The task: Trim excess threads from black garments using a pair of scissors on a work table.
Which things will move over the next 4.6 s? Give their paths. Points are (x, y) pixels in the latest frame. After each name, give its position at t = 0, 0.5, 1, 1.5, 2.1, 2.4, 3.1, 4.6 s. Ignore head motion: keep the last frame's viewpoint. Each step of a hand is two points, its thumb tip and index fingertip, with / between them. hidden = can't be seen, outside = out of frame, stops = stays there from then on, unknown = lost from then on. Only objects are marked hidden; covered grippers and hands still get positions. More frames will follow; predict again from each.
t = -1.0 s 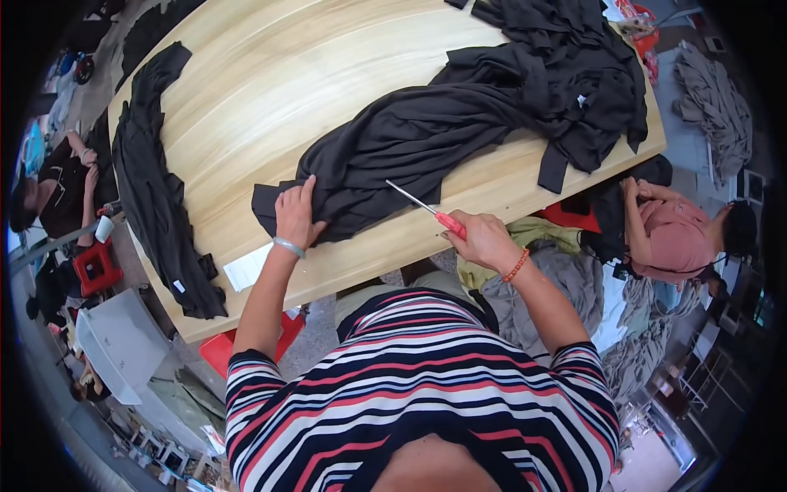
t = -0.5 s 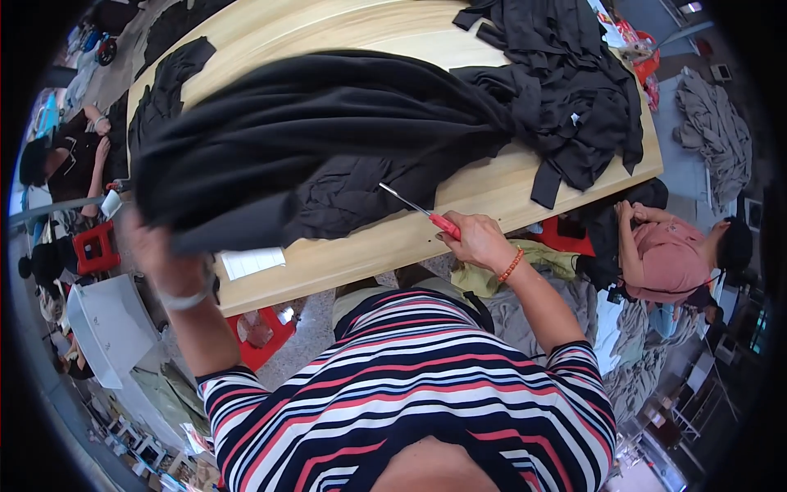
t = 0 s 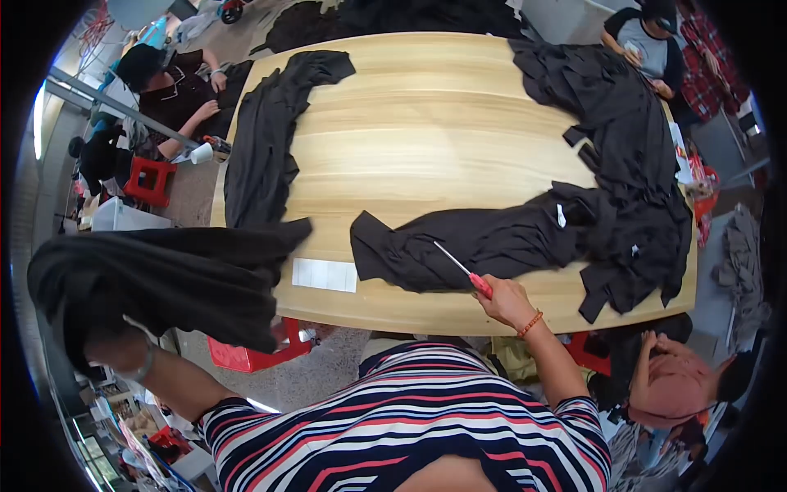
red-handled scissors: (469, 273) (473, 245) (465, 253) (526, 159) (471, 233) (461, 211) (488, 197) (478, 232)
black garment: (160, 277) (271, 145) stops
black garment: (473, 244) (473, 244) (464, 242) (459, 203) (477, 210) (465, 195) (454, 211) (474, 216)
left hand: (88, 271)/(69, 261) (227, 90)/(229, 72) (360, 252)/(360, 240) (345, 193)/(341, 187) (434, 208)/(441, 181) (443, 215)/(447, 190) (418, 229)/(418, 200) (393, 227)/(397, 172)
right hand: (476, 294)/(484, 288) (470, 269)/(477, 259) (481, 276)/(478, 264) (528, 187)/(533, 175) (475, 256)/(485, 255) (461, 231)/(474, 231) (482, 218)/(491, 215) (480, 255)/(487, 249)

